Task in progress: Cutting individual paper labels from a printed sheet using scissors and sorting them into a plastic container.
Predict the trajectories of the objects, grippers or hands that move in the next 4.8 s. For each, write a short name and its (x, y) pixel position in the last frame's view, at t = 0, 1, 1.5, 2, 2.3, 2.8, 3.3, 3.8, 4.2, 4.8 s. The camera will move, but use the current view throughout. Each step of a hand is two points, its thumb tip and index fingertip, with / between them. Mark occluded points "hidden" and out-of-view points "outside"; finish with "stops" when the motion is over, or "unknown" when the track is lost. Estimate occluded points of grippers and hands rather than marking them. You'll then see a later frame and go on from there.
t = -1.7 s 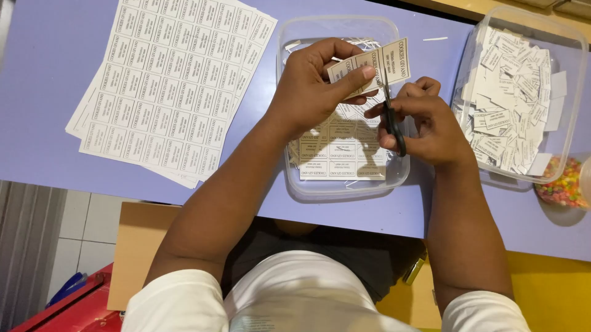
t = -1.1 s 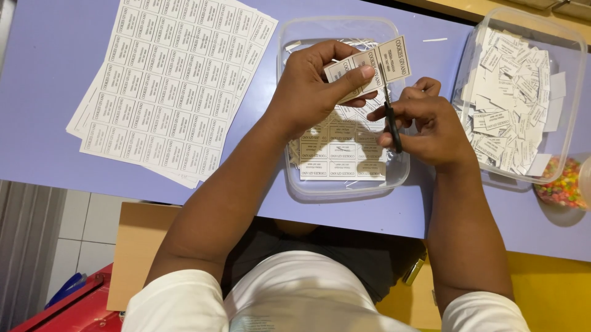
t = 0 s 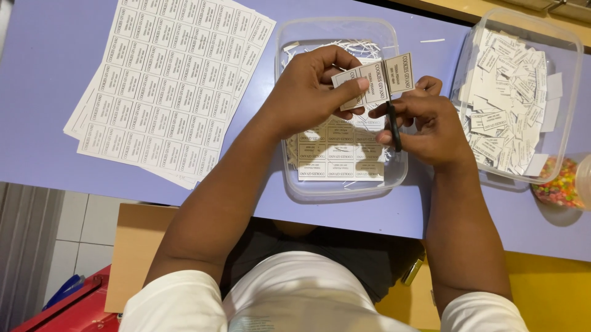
black-handled scissors: (390, 105) (384, 106) (385, 106) (383, 109) (383, 111) (383, 109) (385, 108) (404, 93) (391, 93) (388, 96)
printed paper label strip: (371, 82) (362, 54) (374, 69) (371, 71) (370, 72) (373, 78) (367, 88) (367, 66) (373, 63) (375, 63)
left hand: (367, 85)/(361, 77) (359, 68)/(353, 57) (369, 83)/(361, 60) (369, 84)/(360, 59) (368, 84)/(358, 58) (371, 91)/(361, 63) (373, 98)/(366, 70) (362, 67)/(352, 64) (369, 61)/(359, 61) (376, 69)/(360, 64)
right hand: (375, 139)/(374, 113) (373, 144)/(372, 130) (375, 147)/(370, 130) (374, 147)/(370, 123) (375, 148)/(370, 124) (374, 145)/(370, 123) (372, 142)/(369, 118) (382, 125)/(383, 100) (375, 127)/(366, 111) (375, 131)/(366, 126)

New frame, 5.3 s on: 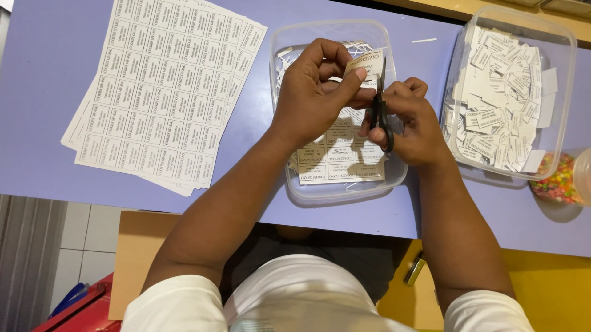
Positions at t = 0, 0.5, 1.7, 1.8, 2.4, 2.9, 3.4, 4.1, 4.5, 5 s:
printed paper label strip: (364, 66) (364, 67) (358, 75) (358, 74) (360, 81) (359, 80) (359, 79) (365, 61) (356, 56) (367, 60)
left hand: (364, 73)/(348, 69) (363, 74)/(349, 67) (367, 77)/(342, 62) (366, 77)/(342, 62) (369, 83)/(345, 67) (369, 82)/(343, 66) (368, 83)/(349, 66) (359, 67)/(355, 58) (350, 58)/(344, 53) (357, 65)/(354, 56)
right hand: (369, 135)/(362, 130) (373, 139)/(362, 126) (363, 139)/(362, 124) (365, 139)/(360, 119) (364, 139)/(362, 122) (365, 140)/(359, 118) (363, 137)/(360, 118) (364, 135)/(359, 110) (362, 138)/(356, 113) (361, 141)/(363, 131)

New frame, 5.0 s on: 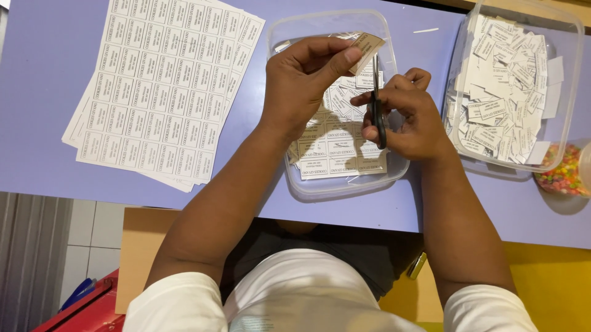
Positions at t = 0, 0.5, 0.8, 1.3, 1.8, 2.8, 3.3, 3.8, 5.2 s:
black-handled scissors: (376, 96) (403, 80) (418, 80) (429, 87) (384, 91) (379, 95) stops
printed paper label strip: (365, 52) (367, 56) (373, 59) (374, 60) (366, 47) (375, 54) (372, 52) (370, 53) (370, 67)
left hand: (355, 57)/(352, 47) (360, 60)/(355, 54) (364, 65)/(356, 61) (369, 75)/(364, 64) (360, 66)/(346, 36) (370, 70)/(352, 49) (369, 68)/(348, 48) (368, 68)/(347, 50) (369, 71)/(353, 51)
right hand: (360, 134)/(363, 125) (373, 113)/(372, 84) (385, 116)/(386, 73) (391, 128)/(400, 63) (373, 130)/(360, 87) (364, 135)/(356, 119) (362, 133)/(358, 122) (357, 130)/(360, 121) (361, 133)/(359, 115)

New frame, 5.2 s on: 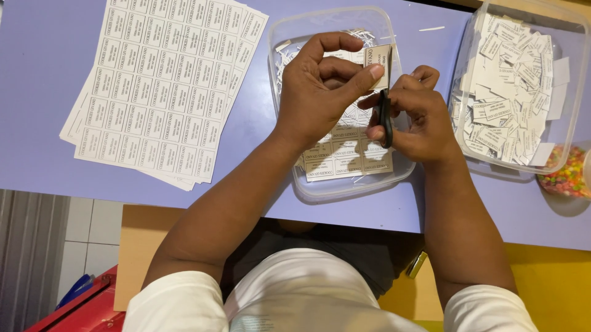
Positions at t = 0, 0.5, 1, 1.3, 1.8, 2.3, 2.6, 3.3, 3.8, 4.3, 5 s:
printed paper label strip: (378, 66) (379, 71) (376, 64) (365, 52) (375, 61) (369, 65) (368, 66) (368, 66) (367, 66) (370, 72) (368, 59)
left hand: (377, 70)/(360, 50) (379, 74)/(363, 56) (371, 67)/(362, 63) (364, 63)/(352, 61) (375, 73)/(364, 69) (382, 77)/(363, 93) (380, 77)/(359, 95) (381, 77)/(371, 90) (381, 77)/(364, 95) (383, 82)/(375, 91) (374, 70)/(377, 76)
right hand: (367, 133)/(364, 114) (368, 132)/(367, 111) (369, 131)/(366, 106) (368, 134)/(362, 114) (371, 136)/(366, 124) (369, 135)/(371, 128) (369, 138)/(369, 128) (367, 136)/(372, 129) (365, 135)/(372, 129) (367, 133)/(376, 130) (369, 133)/(366, 111)

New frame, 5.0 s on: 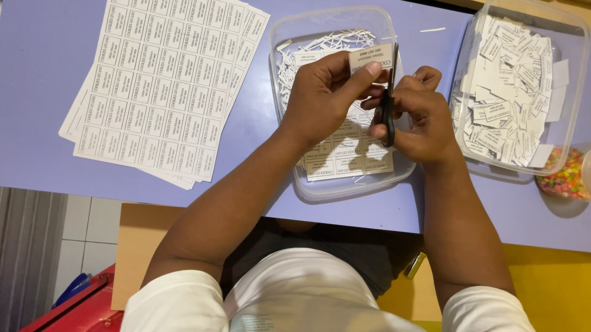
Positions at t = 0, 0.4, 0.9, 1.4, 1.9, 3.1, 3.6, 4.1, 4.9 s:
black-handled scissors: (390, 93) (440, 90) (451, 98) (461, 101) (426, 76) (387, 98) stops
printed paper label strip: (370, 59) (375, 46) (372, 68) (378, 74) (374, 54) (375, 56) (375, 57) (373, 57) (379, 67)
left hand: (376, 70)/(379, 76) (370, 57)/(388, 68) (380, 70)/(384, 76) (387, 80)/(385, 67) (369, 62)/(365, 53) (377, 71)/(365, 54) (377, 72)/(365, 53) (377, 71)/(362, 53) (381, 82)/(369, 62)
right hand: (370, 133)/(367, 111) (400, 136)/(410, 62) (411, 143)/(423, 62) (418, 146)/(421, 70) (400, 118)/(395, 64) (370, 135)/(372, 129) (371, 136)/(363, 113) (368, 134)/(364, 105) (370, 134)/(380, 127)

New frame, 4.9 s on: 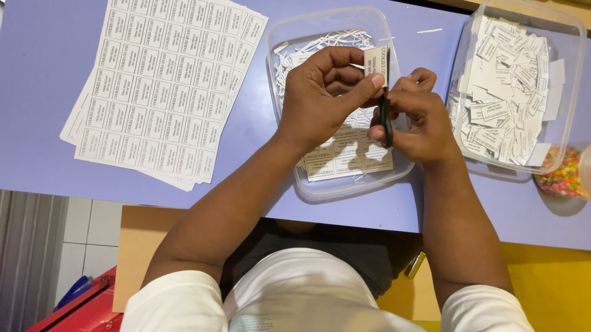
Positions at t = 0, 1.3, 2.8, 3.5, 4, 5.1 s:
printed paper label strip: (376, 67) (358, 59) (373, 65) stops
left hand: (378, 82)/(366, 63) (362, 63)/(353, 63) (378, 74)/(372, 74) (379, 70)/(377, 85) (380, 71)/(377, 91) (381, 72)/(376, 97)
right hand: (368, 134)/(378, 127) (368, 132)/(368, 123) (369, 138)/(363, 124) (377, 139)/(363, 124) stops

